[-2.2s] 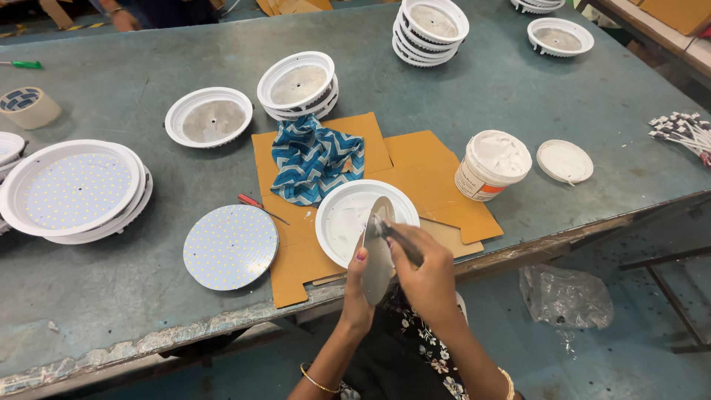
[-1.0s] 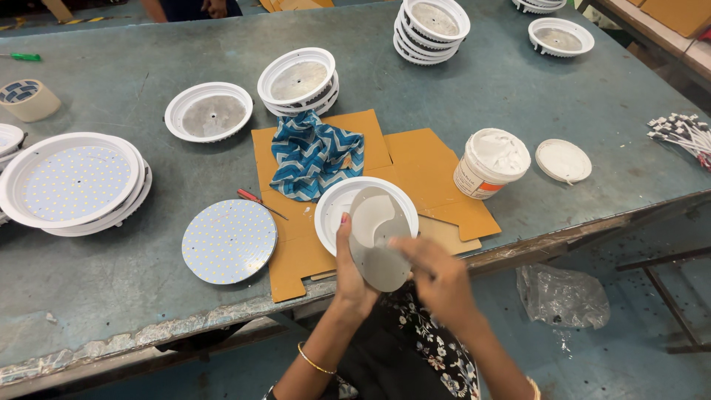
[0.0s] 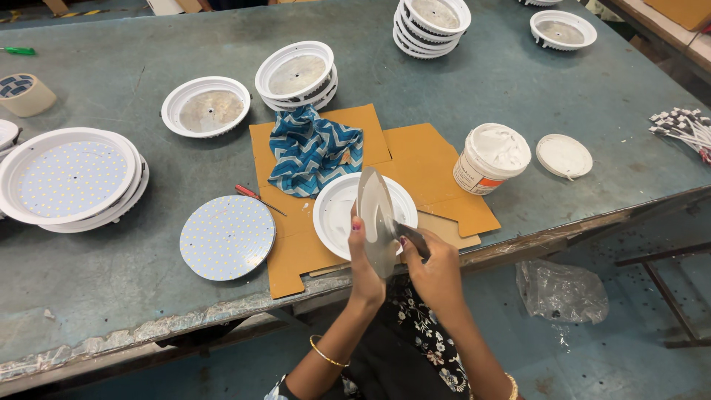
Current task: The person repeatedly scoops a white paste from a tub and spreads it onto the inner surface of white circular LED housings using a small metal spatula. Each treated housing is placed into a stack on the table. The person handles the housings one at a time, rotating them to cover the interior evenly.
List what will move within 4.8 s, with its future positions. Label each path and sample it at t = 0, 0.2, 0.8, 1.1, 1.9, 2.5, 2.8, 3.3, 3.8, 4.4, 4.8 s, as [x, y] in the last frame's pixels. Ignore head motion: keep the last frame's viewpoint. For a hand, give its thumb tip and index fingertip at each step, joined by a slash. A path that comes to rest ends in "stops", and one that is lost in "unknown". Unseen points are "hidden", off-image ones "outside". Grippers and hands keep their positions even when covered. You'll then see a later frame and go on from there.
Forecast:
small metal spatula: [409, 237] [407, 248] [414, 213] [395, 237] [387, 276] [390, 243] [361, 228] [392, 227] [385, 261] [371, 258] [356, 211]
round LED board: [375, 222] [379, 221] [372, 217] [366, 214] [360, 224] [352, 217] [350, 229] [347, 238] [342, 235] [338, 229] [351, 241]
left hand: [353, 224]/[367, 197] [371, 229]/[370, 190] [359, 230]/[363, 189] [351, 223]/[357, 189] [314, 202]/[356, 189] [326, 220]/[339, 195] [318, 219]/[351, 199] [295, 229]/[345, 208] [289, 223]/[333, 200] [292, 226]/[325, 203] [315, 232]/[346, 213]
right hand: [405, 241]/[403, 231] [400, 249]/[401, 242] [407, 217]/[409, 214] [390, 240]/[394, 232] [397, 275]/[374, 260] [381, 250]/[390, 240] [361, 226]/[349, 210] [393, 233]/[375, 218] [388, 266]/[368, 249] [374, 262]/[364, 247] [359, 215]/[347, 198]

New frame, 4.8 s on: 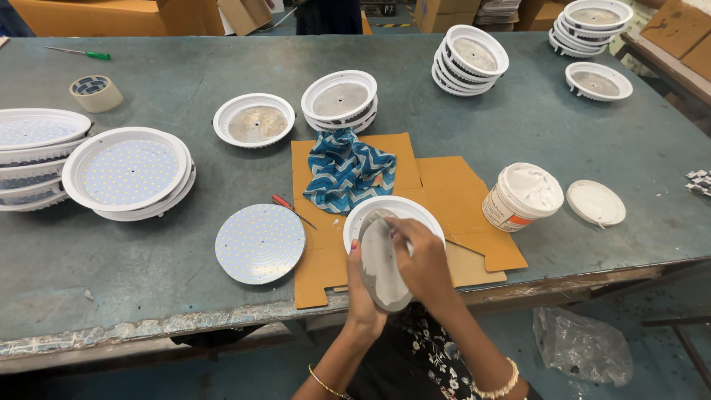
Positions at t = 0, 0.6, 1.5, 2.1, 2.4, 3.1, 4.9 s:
small metal spatula: [394, 231] [410, 253] [413, 285] [476, 229] [472, 221] stops
round LED board: [384, 260] [386, 255] [389, 249] [369, 221] [397, 248] [384, 251] outside
white circular LED housing: [394, 237] [394, 237] [394, 237] [394, 237] [394, 237] [395, 242] outside
left hand: [352, 246]/[381, 233] [336, 238]/[376, 226] [332, 233]/[375, 220] [337, 222]/[357, 202] [427, 270]/[416, 231] [397, 291]/[418, 265] [292, 323]/[299, 272]
right hand: [397, 236]/[387, 218] [417, 261]/[403, 241] [416, 299]/[397, 271] [474, 234]/[471, 223] [474, 226]/[470, 226] [476, 227]/[477, 221] [478, 221]/[490, 220]

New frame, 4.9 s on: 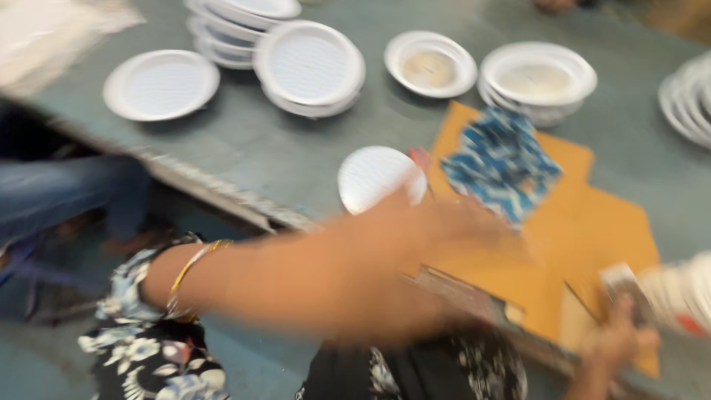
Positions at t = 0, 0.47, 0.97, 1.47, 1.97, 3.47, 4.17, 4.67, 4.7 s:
small metal spatula: [624, 291] [630, 298] [633, 299] [642, 303] [661, 312] outside outside outside outside
white circular LED housing: [430, 64] [430, 64] [430, 64] [432, 64] [466, 194] [501, 255] stops
left hand: [427, 296]/[462, 251] outside [544, 93]/[556, 74] [449, 78]/[420, 63] [457, 183]/[459, 187] [492, 233]/[499, 229] stops
right hand: [629, 295]/[646, 303] [633, 304]/[638, 298] [635, 305]/[630, 298] [645, 306]/[634, 297] [661, 317]/[651, 304] outside outside outside outside

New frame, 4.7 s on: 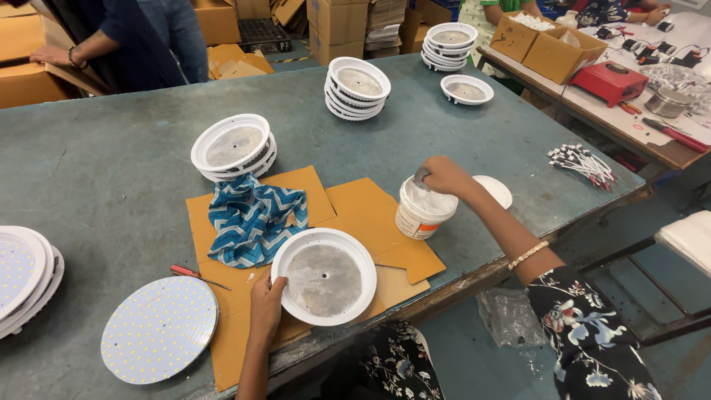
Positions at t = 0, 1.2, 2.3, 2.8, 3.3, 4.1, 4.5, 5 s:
small metal spatula: [422, 177] [446, 181] [438, 182] [443, 184] [351, 246] [339, 276] [337, 276] [303, 280]
white circular LED housing: [323, 277] [323, 276] [323, 276] [322, 276] [319, 276] [314, 276] [313, 278] [308, 279]
left hand: [284, 279]/[288, 267] [284, 279]/[288, 266] [284, 279]/[287, 263] [283, 279]/[285, 262] [280, 272]/[281, 260] [275, 271]/[278, 261] stops
right hand: [428, 180]/[418, 176] [447, 185]/[438, 182] [434, 185]/[436, 172] [444, 187]/[437, 181] [360, 256]/[345, 240] [354, 293]/[337, 280] [351, 284]/[337, 275] [326, 287]/[307, 273]

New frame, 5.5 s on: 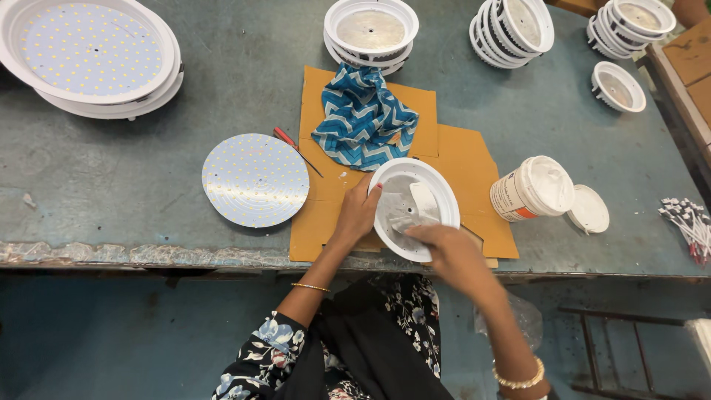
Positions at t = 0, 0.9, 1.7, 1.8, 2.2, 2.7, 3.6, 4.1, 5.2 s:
small metal spatula: [409, 230] [428, 193] [448, 186] [447, 187] [431, 216] [438, 258] [442, 276] [440, 241] [457, 211]
white circular LED housing: [412, 209] [413, 209] [428, 228] [430, 228] [430, 225] [427, 221] [442, 240] [429, 236] [439, 250]
left hand: [379, 185]/[382, 173] [385, 176]/[388, 183] [412, 198]/[412, 168] [417, 197]/[421, 168] [422, 185]/[431, 163] [413, 172]/[425, 168] [443, 223]/[434, 191] [415, 212]/[415, 184] [428, 232]/[422, 199]
right hand: [425, 244]/[407, 231] [425, 199]/[426, 190] [441, 188]/[443, 189] [441, 189]/[442, 188] [429, 222]/[423, 205] [448, 271]/[427, 260] [440, 281]/[438, 270] [448, 251]/[436, 234] [450, 209]/[453, 211]

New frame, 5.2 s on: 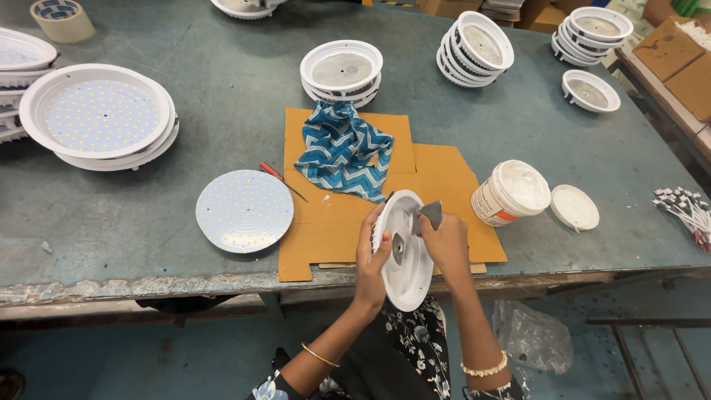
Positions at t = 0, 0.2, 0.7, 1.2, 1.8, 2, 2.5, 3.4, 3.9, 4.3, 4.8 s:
small metal spatula: [428, 217] [410, 220] [406, 238] [420, 237] [408, 229] [415, 277] [418, 279] [433, 222] [394, 275] [535, 188] [533, 177]
left hand: [388, 234]/[384, 206] [386, 233]/[384, 207] [382, 225]/[384, 202] [383, 221]/[385, 200] [380, 221]/[383, 199] [378, 217]/[383, 198] [381, 226]/[386, 203] [375, 231]/[381, 211] [370, 211]/[383, 201] [360, 194]/[344, 176] [299, 222]/[250, 175]
right hand: [419, 216]/[425, 218] [404, 227]/[411, 223] [413, 247]/[401, 233] [425, 241]/[417, 230] [413, 234]/[401, 222] [417, 280]/[402, 266] [416, 282]/[416, 269] [426, 224]/[430, 228] [421, 296]/[391, 275] [542, 197]/[537, 184] [533, 183]/[544, 164]

